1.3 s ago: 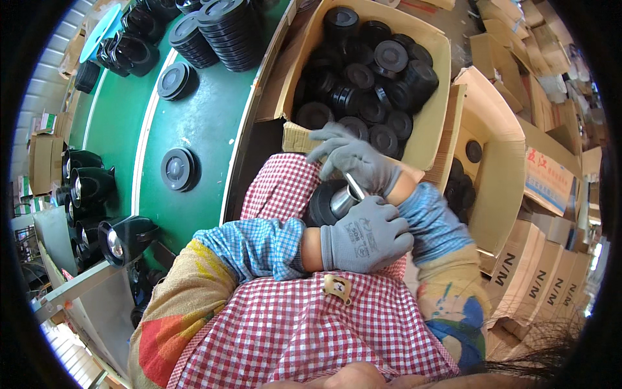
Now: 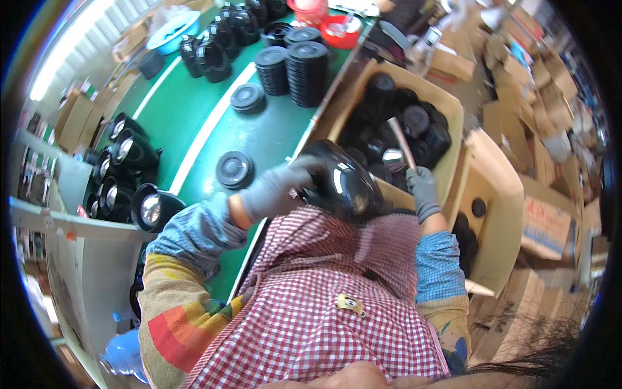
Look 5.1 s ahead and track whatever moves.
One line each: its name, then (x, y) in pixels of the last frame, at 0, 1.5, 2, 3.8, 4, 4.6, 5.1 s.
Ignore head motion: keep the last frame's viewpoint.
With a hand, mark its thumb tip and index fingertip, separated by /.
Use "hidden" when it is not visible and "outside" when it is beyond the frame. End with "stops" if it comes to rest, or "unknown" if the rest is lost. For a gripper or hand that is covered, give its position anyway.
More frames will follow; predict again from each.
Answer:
metal T-handle socket wrench: (398, 152) (272, 142) stops
glossy black thermos jug: (342, 181) (186, 76) stops
glossy black thermos jug: (127, 130) (129, 117) (273, 78) (373, 234) (373, 234) (369, 243) (368, 243)
round black plastic base cap: (247, 96) (247, 96) hidden (301, 110) (379, 177) (380, 224) (380, 224)
left hand: (305, 201)/(307, 191) (128, 113)/(125, 108) (240, 112)/(234, 104) (272, 126)/(278, 104) (355, 184)/(373, 157) (378, 202)/(385, 211) (375, 211)/(385, 213)
right hand: (404, 168)/(404, 170) (412, 208)/(411, 204) (403, 179)/(402, 163) (421, 170)/(418, 146) (440, 165)/(403, 155) (392, 223)/(394, 227) (390, 222)/(391, 223)

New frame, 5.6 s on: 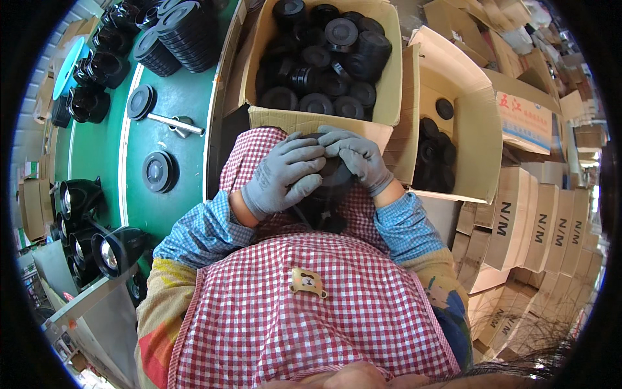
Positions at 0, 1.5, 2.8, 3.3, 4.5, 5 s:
glossy black thermos jug: (321, 199) (313, 195) (312, 189) (306, 195) (308, 186) (309, 198)
round black plastic base cap: (326, 172) (312, 167) (315, 167) (310, 168) (316, 159) (318, 164)
left hand: (320, 182)/(324, 162) (308, 146)/(316, 124) (325, 145)/(337, 124) (331, 152)/(350, 145) (293, 137)/(310, 134) (300, 137)/(307, 141)
right hand: (340, 153)/(327, 154) (311, 201)/(317, 143) (305, 202)/(274, 170) (314, 207)/(280, 174) (310, 208)/(320, 152) (308, 197)/(312, 151)

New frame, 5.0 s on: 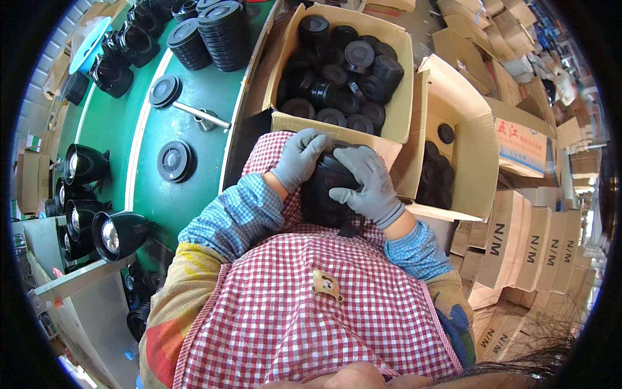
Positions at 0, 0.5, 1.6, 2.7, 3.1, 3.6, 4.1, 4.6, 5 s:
round black plastic base cap: (340, 167) (344, 171) (345, 177) (336, 171) (336, 171) (337, 166) (350, 151) (341, 169) (343, 171)
left hand: (326, 141)/(331, 146) (333, 138)/(341, 149) (326, 151)/(340, 143) (288, 126)/(298, 115) (285, 123)/(295, 123) (322, 175)/(334, 141) (331, 143)/(346, 126) (322, 149)/(339, 150) (321, 153)/(339, 151)
right hand: (330, 195)/(338, 154) (340, 196)/(344, 160) (293, 166)/(276, 124) (422, 123)/(415, 98) (414, 154)/(405, 139) (367, 178)/(351, 141) (389, 163)/(360, 135) (366, 191)/(350, 152) (362, 190)/(350, 155)

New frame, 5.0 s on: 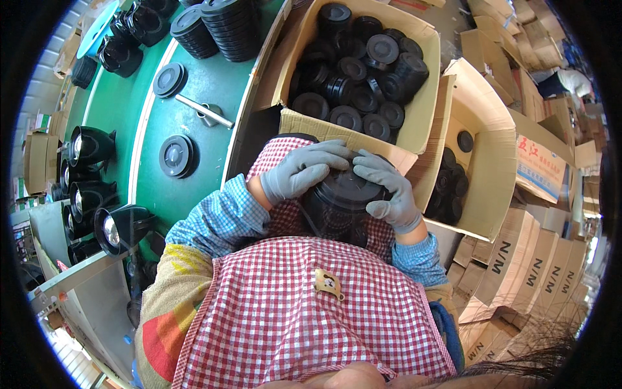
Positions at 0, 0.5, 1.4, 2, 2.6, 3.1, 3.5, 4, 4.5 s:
glossy black thermos jug: (337, 209) (336, 208) (342, 207) (341, 207) (322, 210) (356, 175) (338, 202) (338, 202) (334, 208)
round black plastic base cap: (348, 186) (338, 179) (345, 178) (338, 179) (340, 179) (341, 179) stops
left hand: (324, 169)/(345, 166) (331, 178)/(331, 123) (333, 189)/(329, 132) (327, 169)/(319, 123) (366, 158)/(365, 156) (378, 152)/(369, 148) (316, 144)/(325, 142) (290, 113)/(314, 120) (326, 201)/(347, 161)
right hand: (363, 214)/(357, 171) (364, 203)/(354, 163) (385, 187)/(360, 163) (367, 218)/(342, 189) (317, 225)/(287, 182) (294, 226)/(276, 182) (389, 194)/(376, 137) (403, 166)/(382, 155) (367, 199)/(356, 155)

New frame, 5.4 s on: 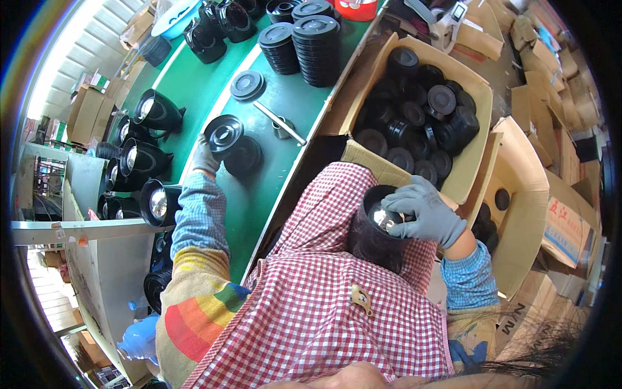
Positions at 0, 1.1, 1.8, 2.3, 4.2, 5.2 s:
round black plastic base cap: (223, 135) (237, 130) stops
round black plastic base cap: (243, 157) (245, 167) (387, 152) (402, 204) (395, 206) (391, 207)
left hand: (201, 132)/(217, 129) (254, 186)/(251, 165) (356, 143)/(371, 124) (388, 179)/(401, 187) (386, 215)/(393, 162) (413, 202)/(426, 197)
right hand: (392, 232)/(388, 209) (443, 196)/(439, 181) (436, 175)/(429, 155) (424, 211)/(407, 204) (412, 229)/(395, 203) (393, 234)/(378, 194)

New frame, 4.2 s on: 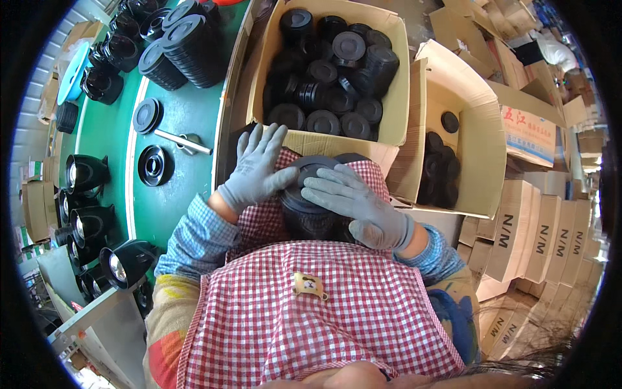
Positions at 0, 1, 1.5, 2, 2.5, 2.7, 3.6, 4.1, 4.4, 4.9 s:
glossy black thermos jug: (316, 209) (314, 207) (310, 204) (310, 202) (329, 191) (313, 200) (312, 207) (314, 206) (315, 206) (264, 227)
round black plastic base cap: (313, 184) (312, 185) (312, 184) (312, 181) (314, 182) (315, 182) (315, 185) (315, 184) (314, 183) (239, 194)
left hand: (312, 194)/(302, 135) (338, 168)/(352, 157) (337, 165)/(348, 155) (338, 163)/(339, 159) (380, 164)/(371, 158) (334, 161)/(346, 148) (339, 164)/(341, 157) (358, 160)/(343, 158) (284, 180)/(293, 147) (259, 245)/(229, 211)
right hand: (341, 201)/(314, 179) (327, 211)/(293, 176) (321, 213)/(291, 181) (323, 223)/(288, 189) (279, 240)/(246, 213) (339, 215)/(300, 171) (323, 218)/(288, 180) (290, 221)/(267, 196) (383, 166)/(372, 141) (365, 180)/(354, 162)

